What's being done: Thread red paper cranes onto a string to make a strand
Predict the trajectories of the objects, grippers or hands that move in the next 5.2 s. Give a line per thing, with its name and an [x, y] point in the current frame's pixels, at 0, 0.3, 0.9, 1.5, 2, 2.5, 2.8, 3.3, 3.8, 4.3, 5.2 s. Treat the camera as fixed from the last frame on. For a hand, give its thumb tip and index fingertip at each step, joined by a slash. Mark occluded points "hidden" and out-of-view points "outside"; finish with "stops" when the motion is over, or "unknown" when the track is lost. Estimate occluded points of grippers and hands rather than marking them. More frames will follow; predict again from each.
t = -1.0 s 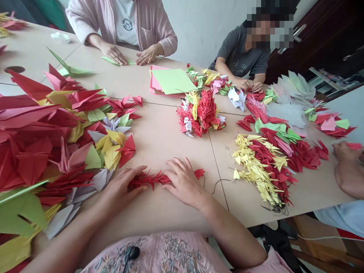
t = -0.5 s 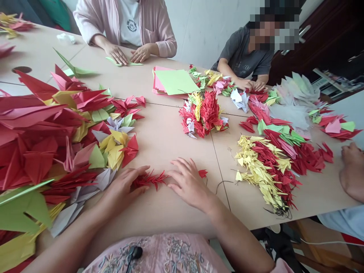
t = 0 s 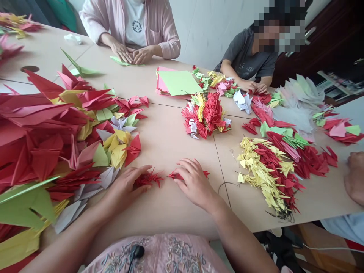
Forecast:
strand of red paper cranes on black string: [168, 177] [166, 179] [166, 179] [166, 180] [169, 178] [169, 178] [175, 174] [175, 173] [174, 172] [174, 171] [173, 167]
left hand: [150, 184]/[151, 168] [149, 184]/[151, 168] [150, 184]/[152, 168] [141, 184]/[148, 166] [146, 184]/[147, 163] [146, 184]/[149, 167] [150, 180]/[151, 175] [161, 142]/[158, 145] [187, 204]/[192, 182] [184, 189]/[184, 184] [175, 172]/[176, 166]
right hand: [176, 178]/[174, 175] [161, 178]/[160, 180] [156, 177]/[155, 180] [154, 178]/[152, 180] [149, 180]/[147, 179] [169, 182]/[169, 170] [203, 184]/[199, 176] [191, 216]/[185, 205] [193, 203]/[193, 193] [193, 193]/[188, 189] [183, 179]/[184, 175]

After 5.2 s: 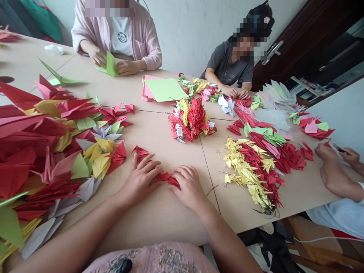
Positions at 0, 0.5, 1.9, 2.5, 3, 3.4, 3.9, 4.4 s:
strand of red paper cranes on black string: [159, 173] [160, 173] [164, 173] [162, 172] [166, 171] [167, 170] [166, 169] [165, 172]
left hand: [161, 179]/[162, 172] [161, 179]/[163, 165] [152, 172]/[158, 164] [142, 171]/[153, 155] [148, 170]/[154, 155] [143, 171]/[152, 152] [145, 169]/[151, 153] [146, 169]/[152, 153]
right hand: [170, 185]/[170, 180] [168, 182]/[166, 174] [171, 173]/[167, 176] [161, 172]/[158, 172] [155, 174]/[154, 170] [162, 173]/[160, 166] [167, 169]/[165, 171] [165, 172]/[159, 171]

